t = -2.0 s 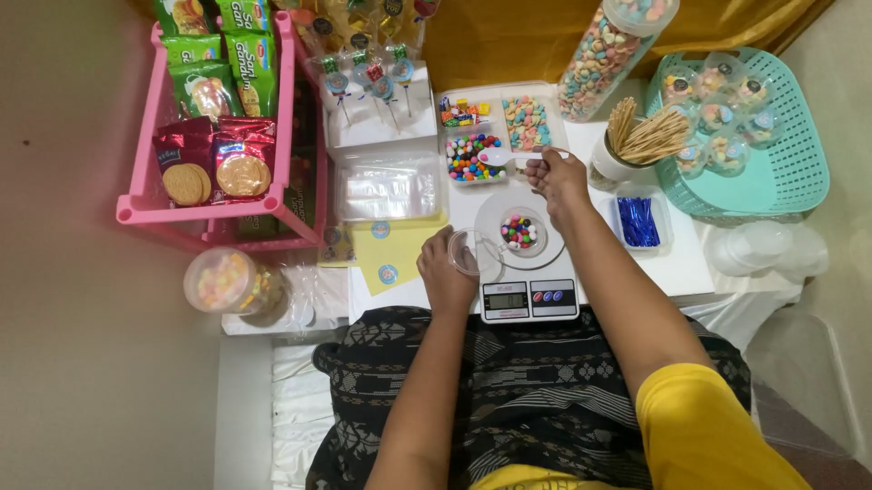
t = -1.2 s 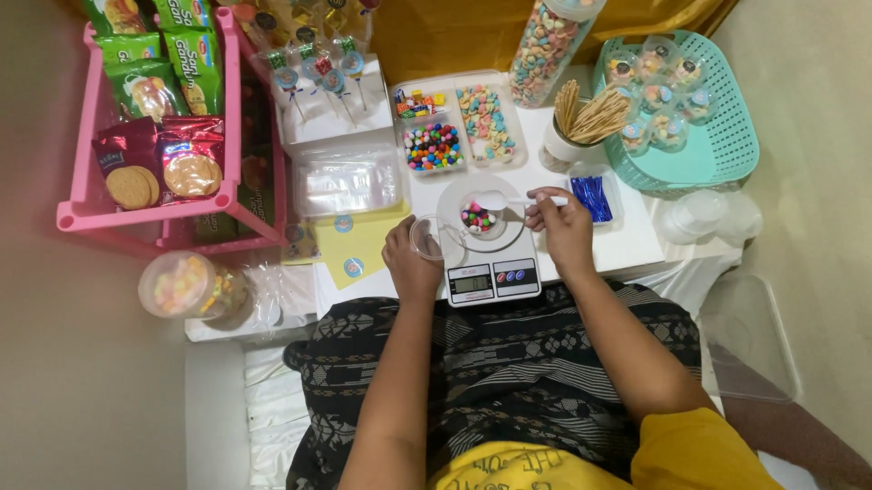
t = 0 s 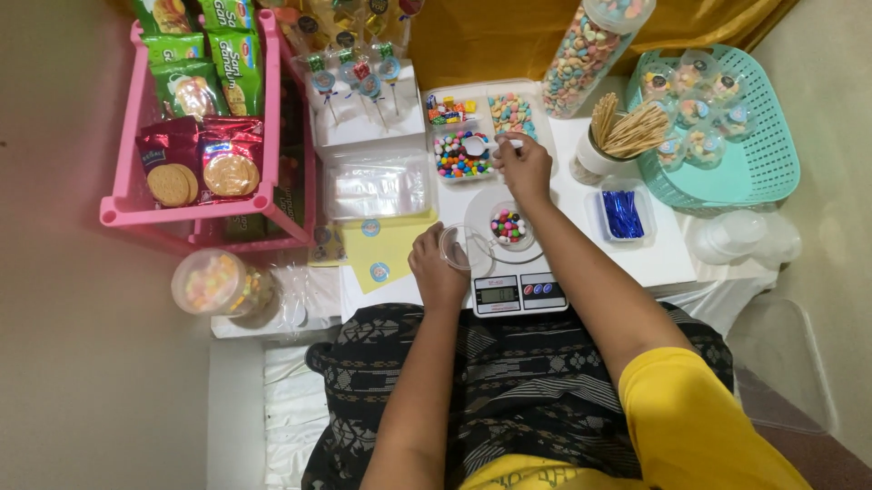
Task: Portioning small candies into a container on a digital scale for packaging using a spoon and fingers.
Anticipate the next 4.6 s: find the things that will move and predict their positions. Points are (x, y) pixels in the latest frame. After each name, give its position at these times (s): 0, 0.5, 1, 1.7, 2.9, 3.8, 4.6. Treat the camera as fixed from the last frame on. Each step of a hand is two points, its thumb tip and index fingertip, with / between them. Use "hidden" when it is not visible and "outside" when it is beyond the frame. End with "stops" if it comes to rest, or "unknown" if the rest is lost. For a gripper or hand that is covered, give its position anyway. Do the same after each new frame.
white plastic spoon: (490, 144) (496, 147) (505, 153) (553, 212) (496, 151) (541, 197) (537, 242)
right hand: (501, 141)/(498, 139) (521, 143)/(513, 139) (537, 148)/(526, 146) (575, 214)/(566, 209) (518, 148)/(511, 146) (578, 195)/(568, 191) (546, 252)/(539, 243)

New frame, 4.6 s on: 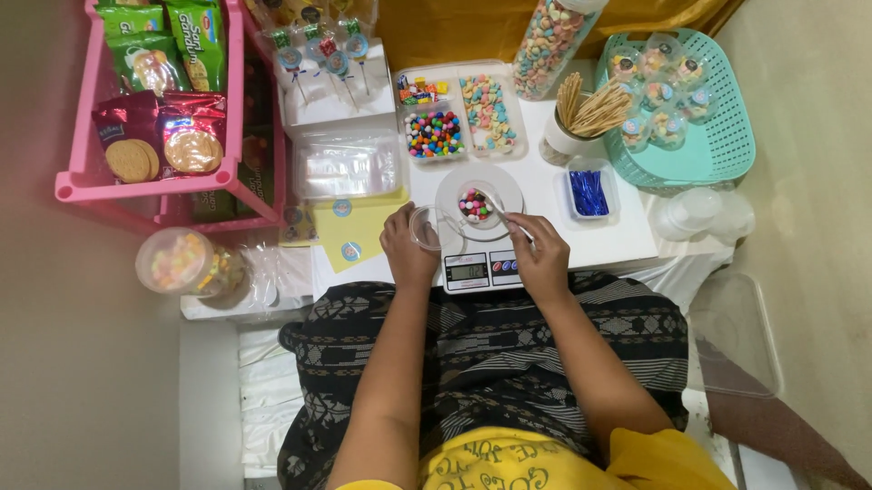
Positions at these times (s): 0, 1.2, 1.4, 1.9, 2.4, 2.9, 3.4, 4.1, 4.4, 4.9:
white plastic spoon: (504, 215) (515, 228) (513, 231) (513, 238) (511, 241) (508, 239) (507, 238) (511, 235) (514, 236) (530, 219)
small clear plastic cup with hinged lid: (476, 206) (482, 212) (481, 216) (481, 228) stops
left hand: (429, 230)/(423, 214) (431, 234)/(425, 220) (427, 233)/(427, 220) (426, 244)/(427, 230) (427, 245)/(427, 232) (429, 244)/(427, 230) (430, 244)/(426, 229) (413, 241)/(424, 231) stops
right hand: (513, 224)/(506, 216) (524, 237)/(518, 229) (525, 240)/(518, 232) (522, 244)/(514, 238) (523, 250)/(514, 244) (522, 249)/(513, 244) (521, 250)/(512, 244) (526, 247)/(518, 239) (525, 247)/(519, 241) (547, 225)/(538, 214)

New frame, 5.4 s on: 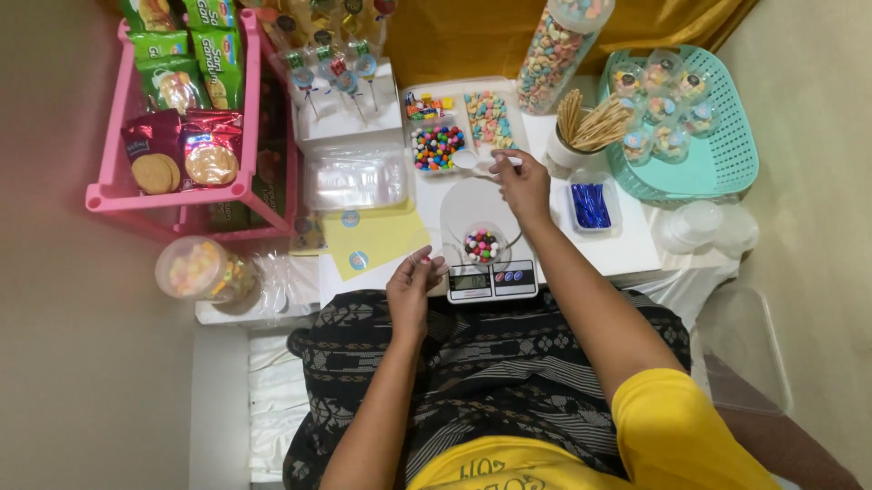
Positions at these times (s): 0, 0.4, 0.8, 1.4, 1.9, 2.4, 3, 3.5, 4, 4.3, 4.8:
white plastic spoon: (485, 162) (468, 152) (468, 157) (484, 157) (521, 211) (522, 239) (490, 156) (474, 152) (480, 150) (505, 165) (531, 217)
small clear plastic cup with hinged lid: (481, 245) (482, 244) (482, 244) (483, 246) (476, 243) (479, 243) (484, 235) (486, 217) stops
small blue candy: hidden hidden (439, 158) (455, 156) (486, 209) hidden hidden hidden hidden hidden hidden
left hand: (425, 261)/(427, 248) (425, 261)/(428, 248) (424, 262)/(428, 249) (425, 262)/(428, 249) (422, 266)/(423, 250) (427, 267)/(425, 248) (429, 251)/(427, 233) (435, 215)/(435, 201) (433, 227)/(433, 210) (430, 229)/(430, 211) (430, 238)/(427, 217)
right hand: (500, 157)/(495, 154) (484, 145)/(479, 144) (490, 153)/(483, 151) (508, 154)/(502, 152) (552, 211)/(544, 206) (547, 243)/(540, 236) (512, 153)/(507, 150) (493, 147)/(488, 147) (507, 147)/(500, 144) (531, 160)/(523, 159) (558, 216)/(551, 212)

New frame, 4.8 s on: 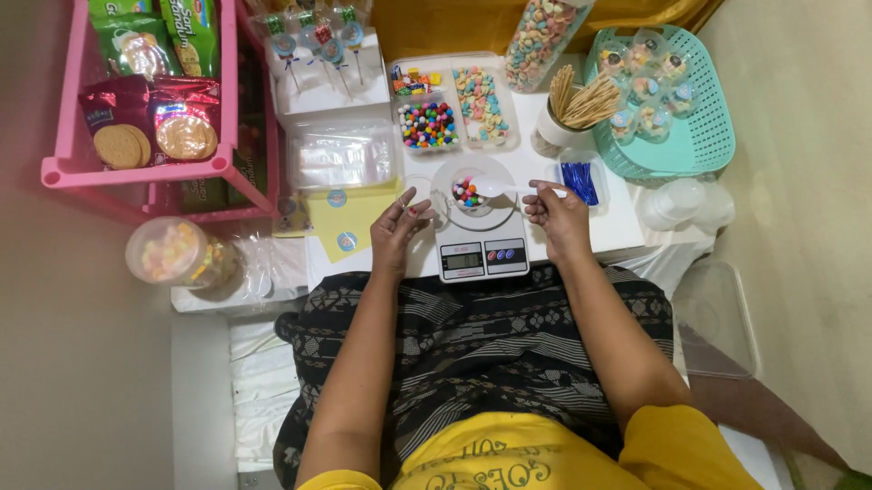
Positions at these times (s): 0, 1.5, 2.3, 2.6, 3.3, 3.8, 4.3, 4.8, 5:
white plastic spoon: (515, 189) (459, 120) (456, 118) (456, 116) (457, 117) (458, 118) (468, 120) (469, 129) (468, 129)
right hand: (542, 188)/(534, 184) (466, 120)/(462, 116) (464, 119)/(456, 112) (467, 117)/(461, 112) (468, 123)/(458, 115) (471, 121)/(464, 116) (489, 120)/(483, 115) (494, 130)/(487, 126) (491, 129)/(484, 125)

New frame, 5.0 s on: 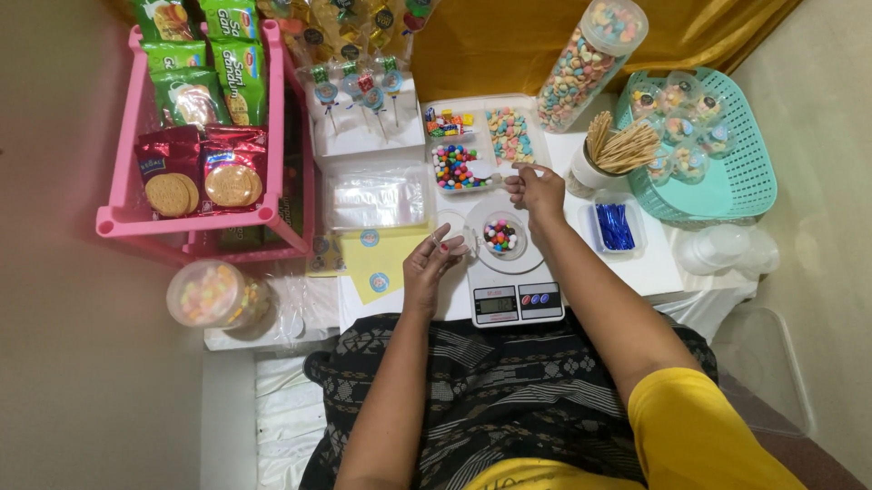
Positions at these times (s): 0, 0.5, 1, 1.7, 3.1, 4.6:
white plastic spoon: (501, 170) (496, 159) (505, 164) (510, 171) (497, 162) (556, 239)
right hand: (524, 171)/(517, 167) (507, 162)/(504, 156) (525, 166)/(519, 161) (538, 173)/(529, 169) (519, 163)/(512, 159) (584, 243)/(575, 236)

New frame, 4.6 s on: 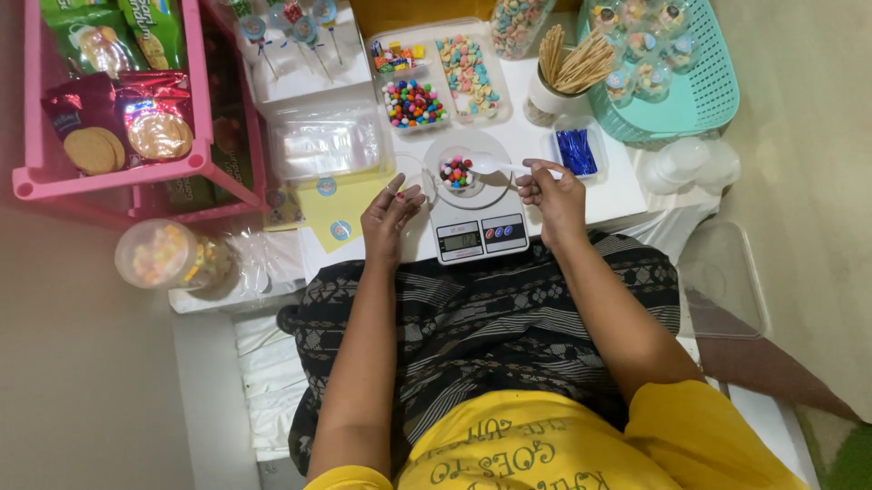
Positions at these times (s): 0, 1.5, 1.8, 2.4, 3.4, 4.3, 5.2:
white plastic spoon: (510, 167) (428, 118) (427, 103) (415, 102) (416, 103) (403, 110) (411, 95)
left hand: (401, 197)/(399, 177) (416, 211)/(416, 186) (414, 209)/(411, 184) stops
right hand: (538, 168)/(529, 163) (439, 126)/(428, 118) (440, 105)/(433, 98) (429, 102)/(419, 95) (427, 110)/(421, 106) (410, 117)/(403, 112) (420, 92)/(415, 89)

